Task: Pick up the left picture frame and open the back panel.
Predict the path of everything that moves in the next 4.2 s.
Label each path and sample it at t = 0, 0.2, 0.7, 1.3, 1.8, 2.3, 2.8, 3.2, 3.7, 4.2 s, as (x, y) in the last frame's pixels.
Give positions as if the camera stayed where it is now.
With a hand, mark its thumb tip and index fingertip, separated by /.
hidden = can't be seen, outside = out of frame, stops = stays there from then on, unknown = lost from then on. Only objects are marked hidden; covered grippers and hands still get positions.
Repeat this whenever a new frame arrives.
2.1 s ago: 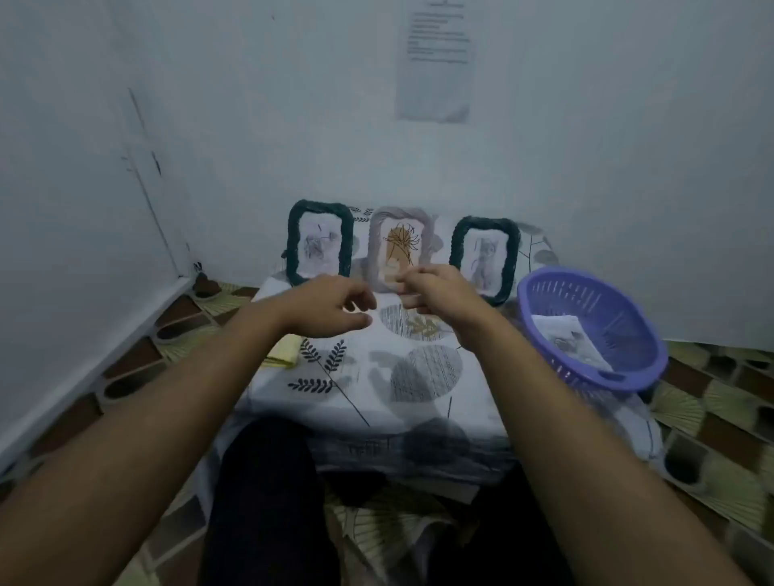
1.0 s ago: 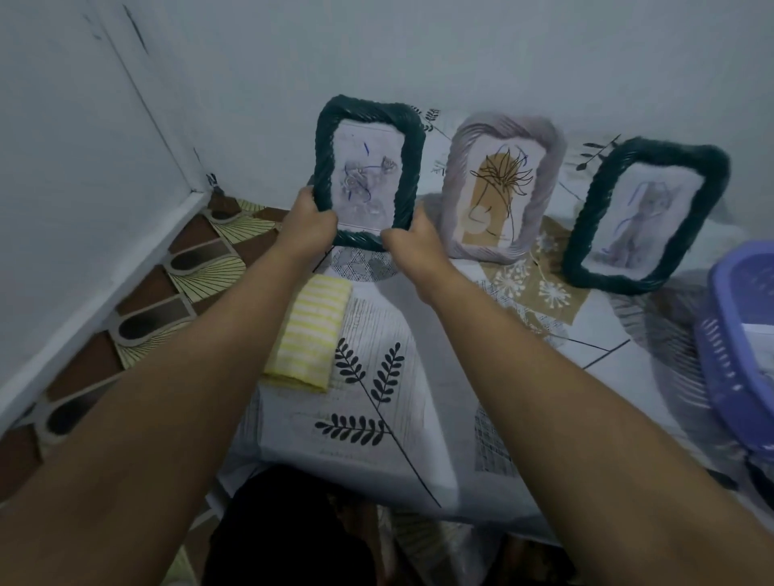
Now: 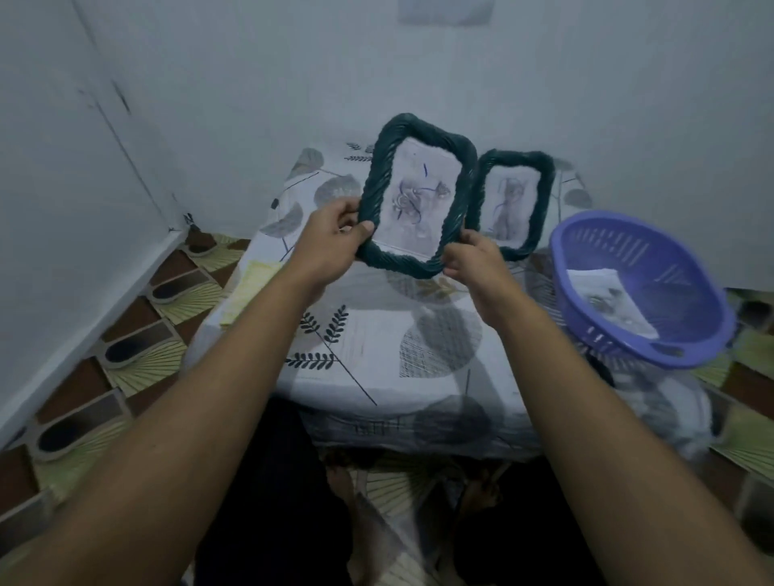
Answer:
dark green picture frame: (418, 196) (468, 209) (500, 221) (468, 254) (436, 263) (435, 262) (434, 304) (428, 319) stops
brown cardboard back panel: hidden hidden (476, 224) (467, 253) (435, 264) (434, 261) (432, 302) (427, 319) stops
old drawing paper: (417, 198) (469, 213) hidden hidden hidden hidden hidden hidden hidden hidden
left hand: (367, 224)/(374, 212) (420, 237)/(419, 226) (457, 262)/(455, 246) (458, 247)/(439, 268) (384, 247)/(393, 259) (412, 243)/(401, 241) (425, 306)/(403, 287) (420, 320)/(397, 315) (425, 324)/(403, 323) (404, 277)/(396, 264)
right hand: (444, 257)/(436, 240) (479, 269)/(480, 262) (507, 200)/(507, 216) (502, 244)/(496, 255) (491, 244)/(490, 247) (453, 256)/(468, 240) (436, 310)/(463, 288) (438, 325)/(464, 304) (434, 323)/(450, 290) (431, 320)/(444, 289)

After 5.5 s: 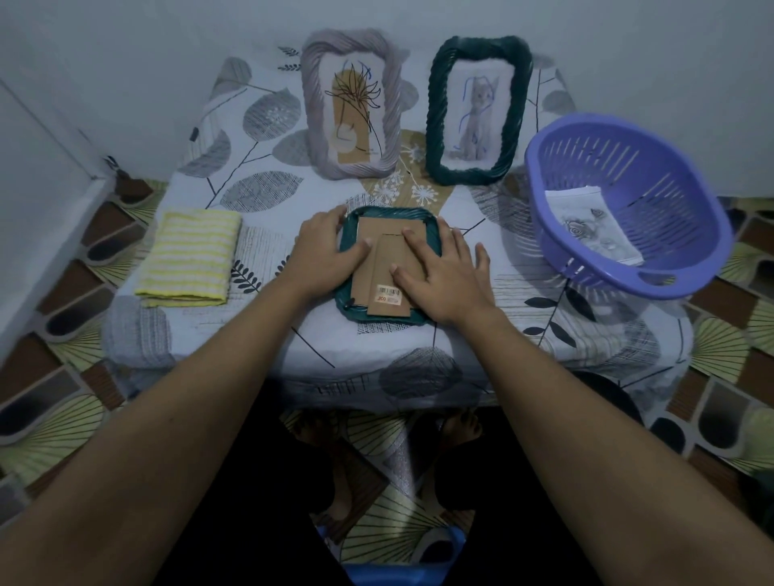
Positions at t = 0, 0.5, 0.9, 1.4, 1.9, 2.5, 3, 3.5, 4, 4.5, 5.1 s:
left hand: (373, 236)/(353, 218) (379, 268)/(338, 223) (380, 269)/(339, 222) (379, 270)/(338, 223) (380, 270)/(338, 224) (359, 281)/(360, 270) (358, 321)/(353, 299) (359, 320)/(360, 316) (376, 263)/(331, 227) (383, 273)/(336, 226) (381, 273)/(335, 227)
right hand: (395, 265)/(408, 227) (403, 254)/(408, 228) (423, 214)/(431, 214) (433, 211)/(431, 212) (420, 232)/(432, 207) (405, 266)/(406, 235) (405, 265)/(406, 235) (405, 266)/(407, 235) (405, 265)/(406, 235) (412, 263)/(434, 225) (423, 301)/(444, 280)

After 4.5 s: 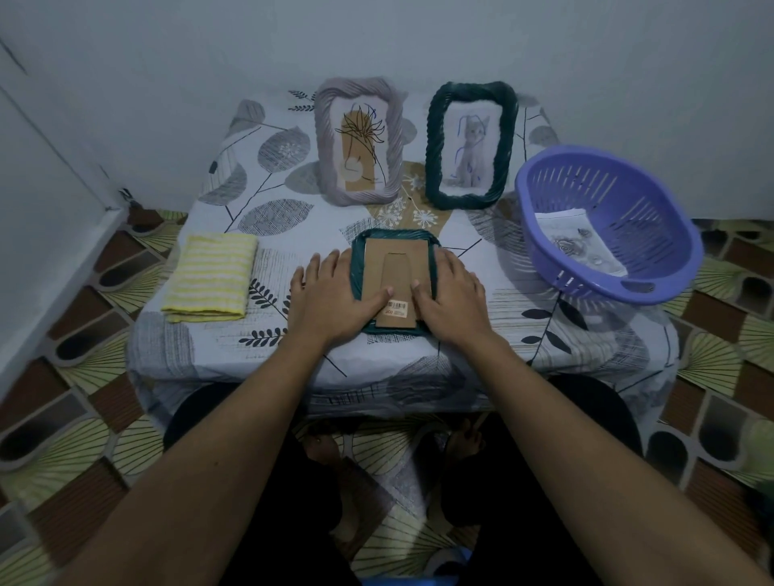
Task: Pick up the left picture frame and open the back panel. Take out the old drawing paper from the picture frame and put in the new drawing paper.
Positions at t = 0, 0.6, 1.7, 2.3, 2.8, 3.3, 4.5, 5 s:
dark green picture frame: (397, 280) (398, 281) (397, 280) (396, 280) (422, 277) stops
brown cardboard back panel: (397, 280) (397, 281) (396, 280) (396, 279) (421, 274) (421, 267) (412, 250) (349, 264)
old drawing paper: hidden hidden hidden hidden hidden hidden (414, 286) (363, 301)
left hand: (390, 288)/(345, 247) (388, 287)/(344, 248) (388, 287)/(344, 248) (378, 276)/(359, 269) (392, 271)/(388, 264) (390, 272)/(388, 266) (382, 255)/(381, 257) (322, 261)/(329, 275)
right hand: (416, 278)/(435, 244) (428, 313)/(446, 294) (437, 301)/(445, 293) (428, 291)/(430, 271) (455, 282)/(453, 270) (453, 265)/(452, 253) (447, 255)/(444, 241) (379, 281)/(371, 261)

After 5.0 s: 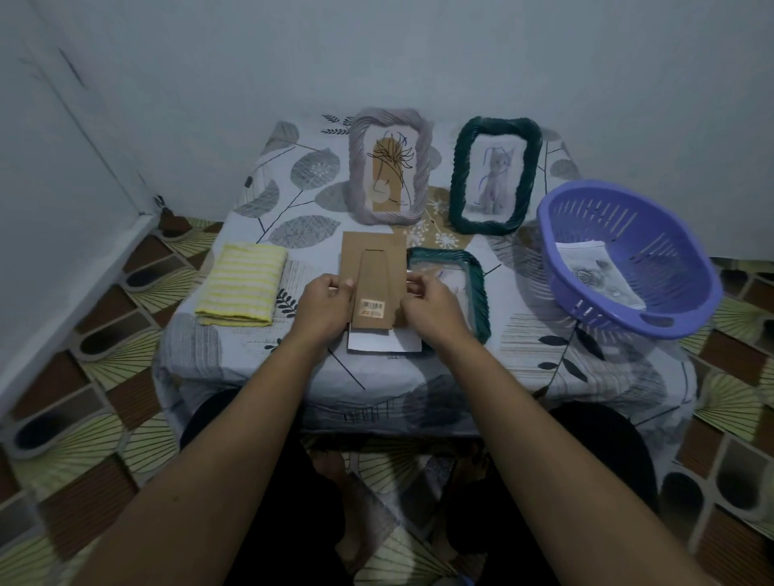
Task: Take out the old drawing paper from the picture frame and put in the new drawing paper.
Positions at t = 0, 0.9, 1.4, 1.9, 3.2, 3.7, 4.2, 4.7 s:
brown cardboard back panel: (374, 280) (335, 288) (343, 294) stops
old drawing paper: (385, 317) (425, 291) (450, 289) (454, 281) (548, 296) stops
left hand: (348, 276)/(354, 290) (318, 273)/(315, 282) (353, 291)/(311, 300) (398, 272)/(393, 299) (526, 282)/(527, 290) (542, 246)/(549, 265) (550, 259)/(552, 271) (553, 257)/(553, 269)
right hand: (402, 298)/(395, 279) (452, 279)/(451, 290) (481, 280)/(479, 276) (489, 269)/(491, 265) (564, 285)/(560, 278) (592, 277)/(582, 277) (579, 296)/(596, 290) (576, 283)/(609, 278)

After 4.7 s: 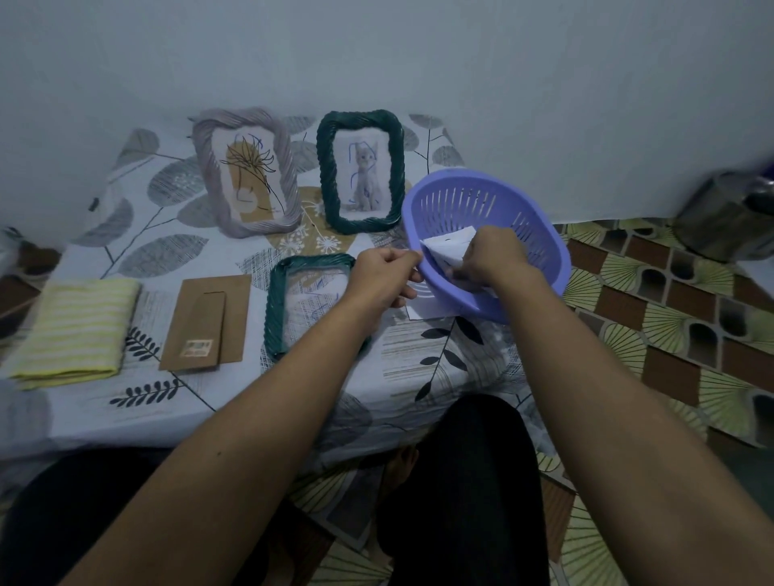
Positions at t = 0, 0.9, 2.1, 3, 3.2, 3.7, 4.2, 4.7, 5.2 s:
brown cardboard back panel: (207, 323) (207, 323) (207, 323) (214, 320) (214, 319) (208, 314) (241, 267) (316, 288) (321, 302)
new drawing paper with gray sketch: (458, 251) (272, 282) (286, 313) (216, 346) (216, 346) (216, 346) (216, 346) (216, 346) hidden
left hand: (417, 252)/(419, 264) (284, 290)/(294, 300) (290, 303)/(282, 286) (200, 313)/(209, 303) (186, 328)/(164, 331) (158, 328)/(160, 317) (198, 285)/(198, 278) (287, 298)/(277, 301) (293, 308)/(282, 307)
right hand: (450, 272)/(476, 264) (302, 257)/(317, 265) (344, 303)/(355, 290) (251, 324)/(247, 309) (235, 339)/(243, 335) (237, 337)/(240, 341) (282, 284)/(278, 277) (346, 294)/(348, 292) (352, 303)/(357, 302)

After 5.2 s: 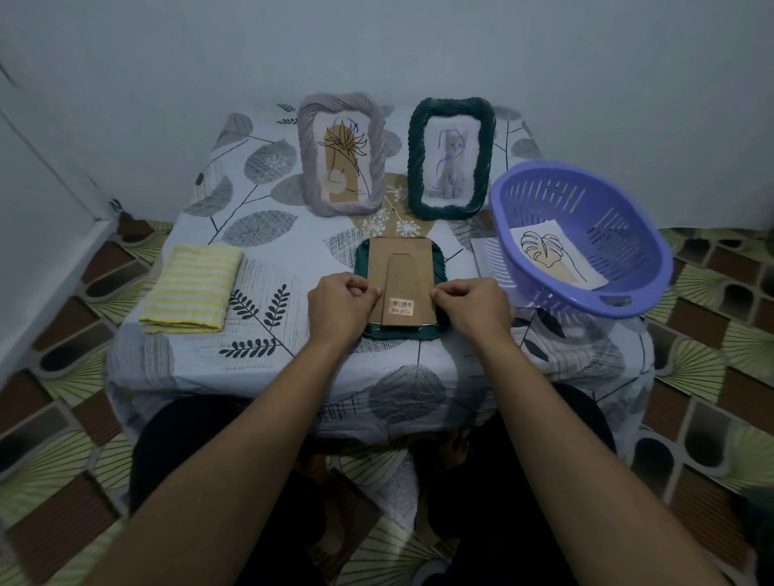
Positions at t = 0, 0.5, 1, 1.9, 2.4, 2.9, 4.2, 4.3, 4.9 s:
left hand: (380, 284)/(368, 283) (379, 287)/(367, 286) (381, 288)/(369, 288) (368, 265)/(365, 255) (379, 270)/(370, 264) (376, 269)/(369, 266) (370, 240)/(372, 244) (371, 241)/(372, 245) (355, 243)/(355, 228)
right hand: (435, 285)/(438, 284) (435, 287)/(437, 284) (432, 281)/(439, 278) (433, 275)/(441, 258) (425, 279)/(433, 258) (402, 275)/(415, 250) stops

